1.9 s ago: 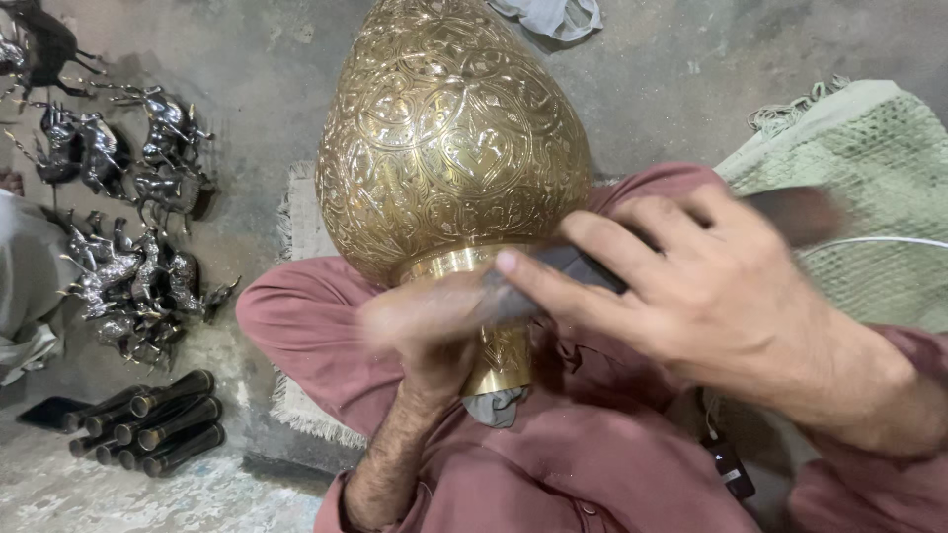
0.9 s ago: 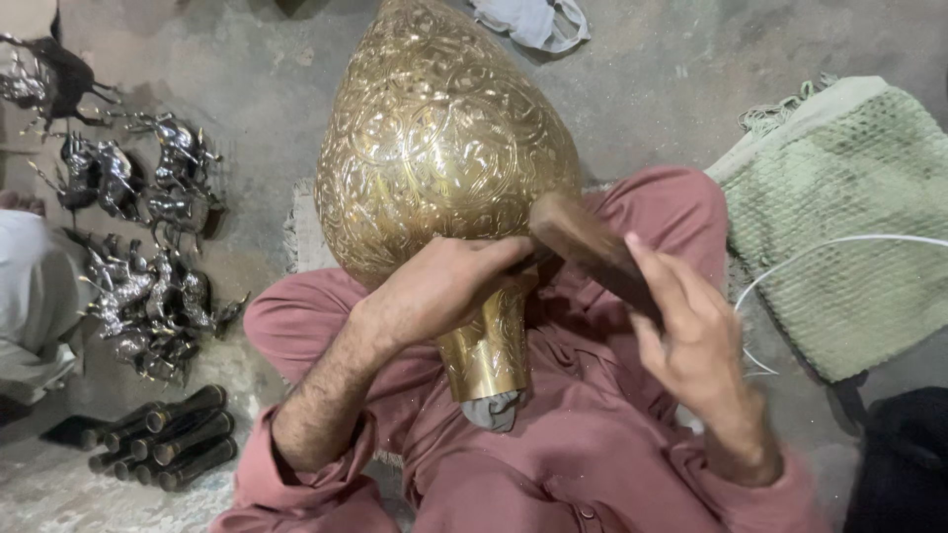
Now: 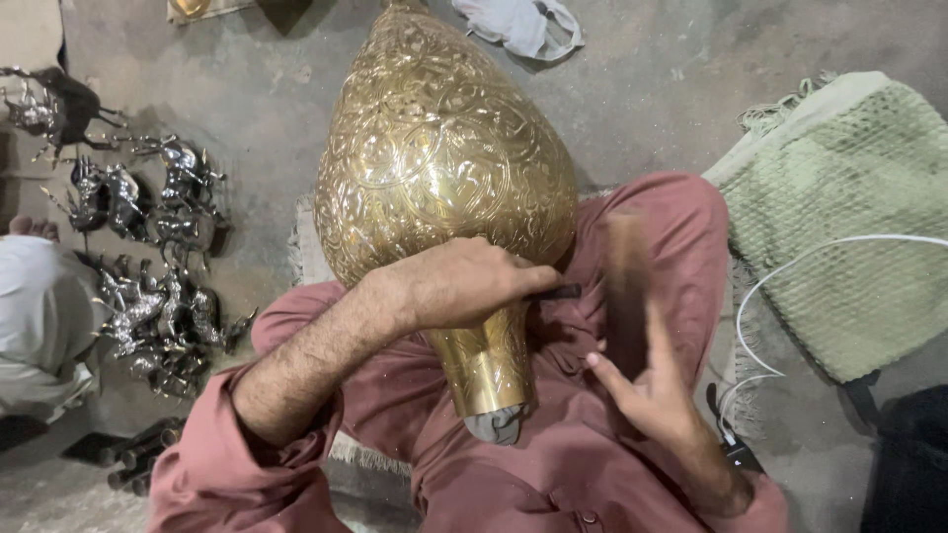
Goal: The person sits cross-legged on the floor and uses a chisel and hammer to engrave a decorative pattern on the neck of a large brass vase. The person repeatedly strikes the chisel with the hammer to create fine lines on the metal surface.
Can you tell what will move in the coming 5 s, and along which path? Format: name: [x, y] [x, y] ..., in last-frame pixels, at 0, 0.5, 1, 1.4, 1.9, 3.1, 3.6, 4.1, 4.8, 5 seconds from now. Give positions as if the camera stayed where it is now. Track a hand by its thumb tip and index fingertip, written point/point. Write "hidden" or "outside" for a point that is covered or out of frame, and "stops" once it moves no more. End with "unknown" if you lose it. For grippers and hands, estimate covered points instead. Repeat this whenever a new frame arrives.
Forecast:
wooden mallet stick: [627, 303] [613, 330] [662, 303] [614, 278] [616, 283] [662, 315] [659, 340] [613, 337] [643, 348] [643, 348]
small dark metal chisel: [551, 293] [554, 306] [535, 284] [495, 280] [454, 270] [568, 291] [569, 306] [564, 314] stops
left hand: [509, 300]/[555, 274] [509, 303]/[562, 288] [498, 306]/[537, 275] [485, 313]/[495, 271] [468, 303]/[470, 263] [543, 299]/[585, 286] [532, 302]/[561, 301] [529, 309]/[555, 309] stops
right hand: [592, 352]/[632, 283] [598, 361]/[645, 316] [629, 340]/[661, 283] [654, 326]/[636, 262] [594, 319]/[609, 294] [597, 356]/[604, 341] [581, 368]/[594, 351] [565, 374]/[576, 361] [578, 376]/[593, 355] [574, 372]/[586, 352]

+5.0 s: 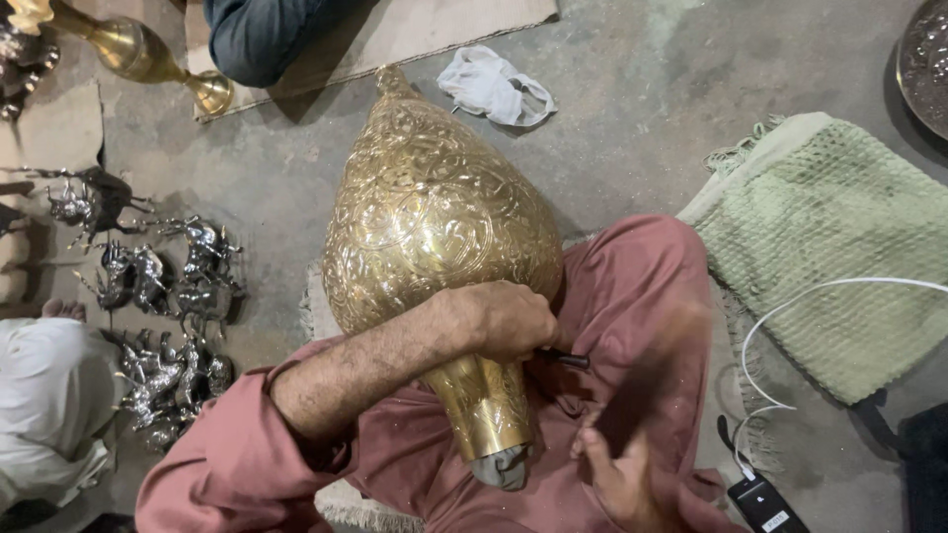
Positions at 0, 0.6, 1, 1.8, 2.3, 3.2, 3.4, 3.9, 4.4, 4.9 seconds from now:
wooden mallet stick: [646, 385] [650, 385] [657, 363] [634, 305] [590, 316] [669, 282] [659, 290] [662, 301] [605, 335] [613, 346]
small dark metal chisel: [560, 357] [559, 355] [553, 341] [516, 315] [547, 305] [555, 312] [555, 314] [555, 319] [557, 334] [556, 346]
left hand: [527, 354]/[549, 351] [526, 350]/[557, 348] [531, 331]/[567, 328] [515, 338]/[524, 303] [527, 331]/[542, 296] [528, 336]/[551, 303] [527, 335]/[554, 304] [524, 335]/[551, 311] [524, 336]/[566, 321] [524, 342]/[571, 333]
right hand: [581, 414]/[591, 393] [590, 417]/[607, 392] [575, 404]/[606, 370] [631, 372]/[646, 326] [575, 367]/[593, 324] [586, 324]/[602, 300] [590, 328]/[606, 292] [595, 336]/[607, 318] [588, 350]/[606, 349] [586, 365]/[602, 359]

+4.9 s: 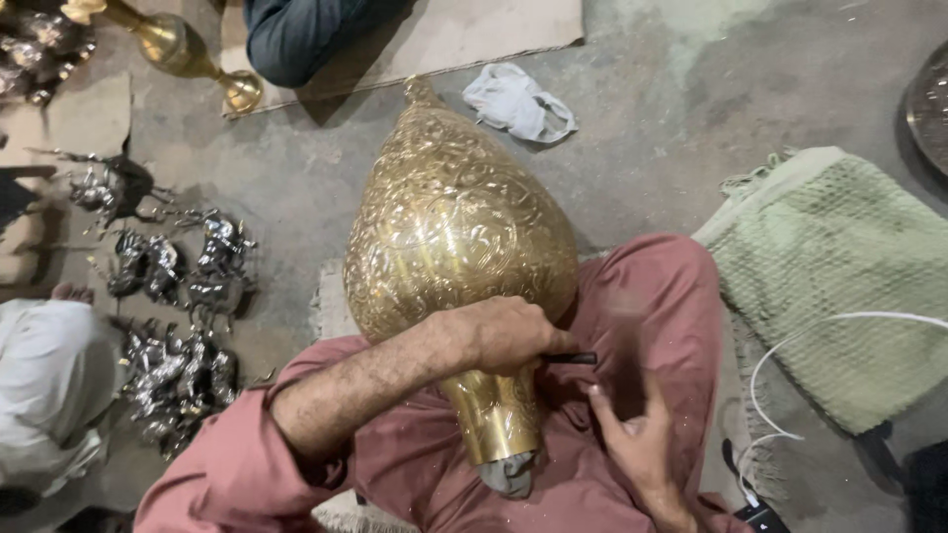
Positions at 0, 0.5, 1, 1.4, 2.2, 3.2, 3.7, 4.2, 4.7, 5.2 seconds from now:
wooden mallet stick: [622, 363] [699, 367] [682, 397] [677, 413] [582, 285] [431, 336] [426, 349] [418, 362] [450, 334] [423, 367]
small dark metal chisel: [566, 358] [572, 357] [571, 368] [572, 378] [428, 370] hidden hidden hidden hidden hidden
left hand: [534, 352]/[581, 347] [545, 363]/[584, 347] [541, 367]/[583, 363] [546, 371]/[589, 376] [454, 373]/[441, 362] [478, 359]/[466, 363] [490, 359]/[482, 355] [499, 364]/[488, 352] [502, 364]/[494, 349] [503, 365]/[496, 347]
right hand: [594, 380]/[610, 375] [616, 389]/[633, 385] [593, 399]/[611, 391] [579, 401]/[599, 401] [607, 338]/[596, 289] [447, 354]/[410, 331] [443, 351]/[426, 322] [428, 357]/[416, 331] [445, 343]/[438, 318] [449, 348]/[434, 323]

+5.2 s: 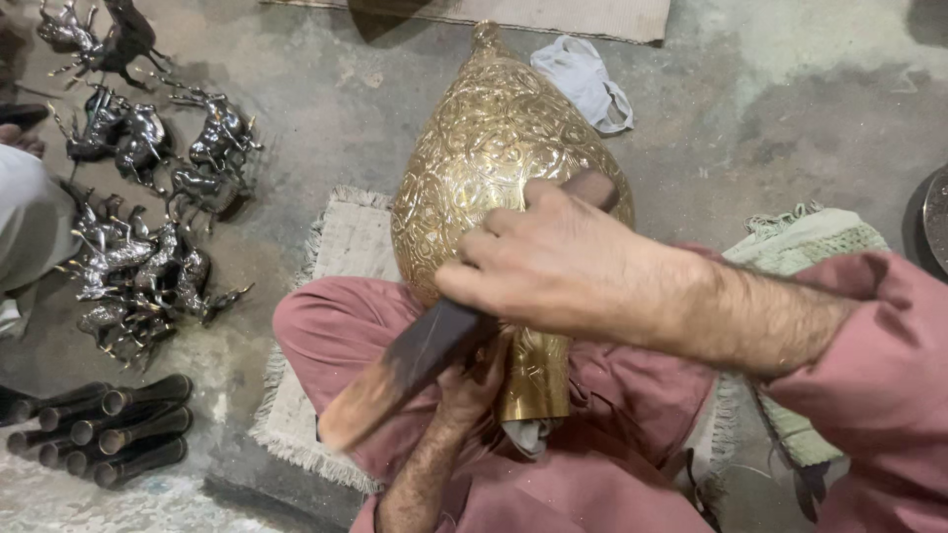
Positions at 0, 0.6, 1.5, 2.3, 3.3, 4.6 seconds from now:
wooden mallet stick: [462, 314] [474, 307] [528, 238] [527, 255] [465, 264] [523, 327]
small dark metal chisel: hidden hidden [487, 292] hidden [471, 305] hidden
left hand: [509, 333]/[507, 314] [508, 333]/[514, 313] [499, 317]/[503, 287] [499, 321]/[494, 294] [496, 323]/[481, 302] [488, 333]/[462, 296]
right hand: [492, 302]/[486, 272] [499, 293]/[503, 263] [606, 243]/[578, 209] [576, 252]/[550, 221] [522, 266]/[522, 242] [607, 336]/[584, 266]

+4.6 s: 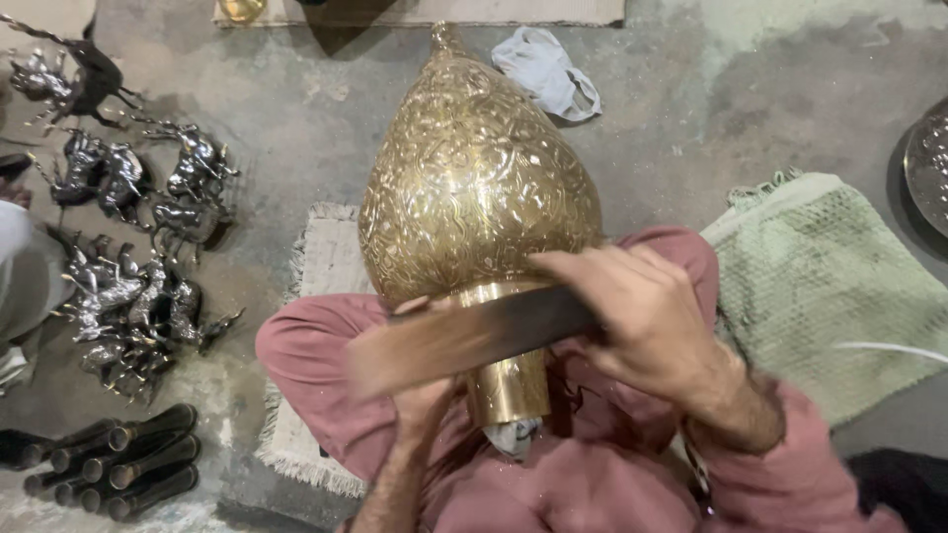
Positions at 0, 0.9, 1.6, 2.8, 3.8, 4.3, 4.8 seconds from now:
wooden mallet stick: [496, 329] [658, 284] [618, 338] [520, 274] [554, 267] [652, 248] [644, 267]
small dark metal chisel: hidden [539, 311] [551, 336] [466, 326] [470, 311] [529, 307] [532, 304]
left hand: [470, 336]/[441, 303] [514, 339]/[548, 295] [505, 356]/[556, 323] [490, 340]/[477, 306] [493, 335]/[478, 300] [513, 334]/[531, 296] [510, 336]/[527, 303]
right hand: [582, 330]/[549, 262] [618, 331]/[626, 314] [630, 350]/[642, 333] [598, 257]/[577, 238] [628, 275]/[596, 245] [632, 301]/[640, 268] [632, 304]/[623, 266]

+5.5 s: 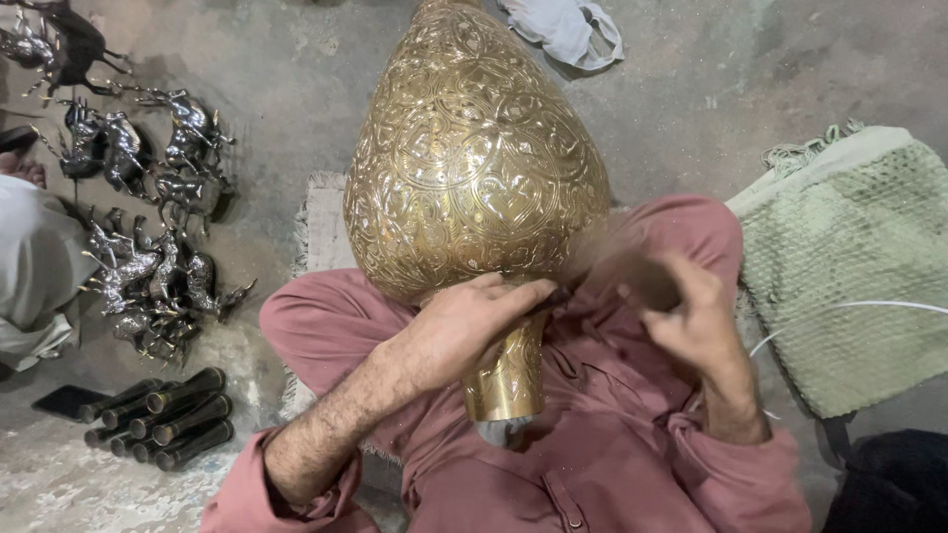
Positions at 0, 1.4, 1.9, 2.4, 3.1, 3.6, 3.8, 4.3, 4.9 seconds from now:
wooden mallet stick: [630, 269] [636, 319] [682, 298] [684, 310] [529, 299] [540, 257] [567, 241] [593, 264] [579, 262]
small dark metal chisel: [551, 296] [558, 330] [565, 317] [562, 320] [517, 316] [488, 312] [512, 292] [540, 287] hidden
left hand: [512, 330]/[548, 284] [514, 342]/[575, 324] [516, 328]/[567, 303] [513, 328]/[560, 303] [479, 342]/[469, 319] [492, 326]/[495, 303] [506, 318]/[509, 292] [513, 312]/[541, 268] [514, 311]/[530, 272]
right hand: [653, 291]/[640, 257] [616, 333]/[636, 303] [614, 317]/[629, 296] [617, 312]/[631, 299] [604, 266]/[587, 239] [613, 252]/[595, 223] [636, 253]/[612, 224] [639, 297]/[633, 254] [631, 289]/[613, 249]

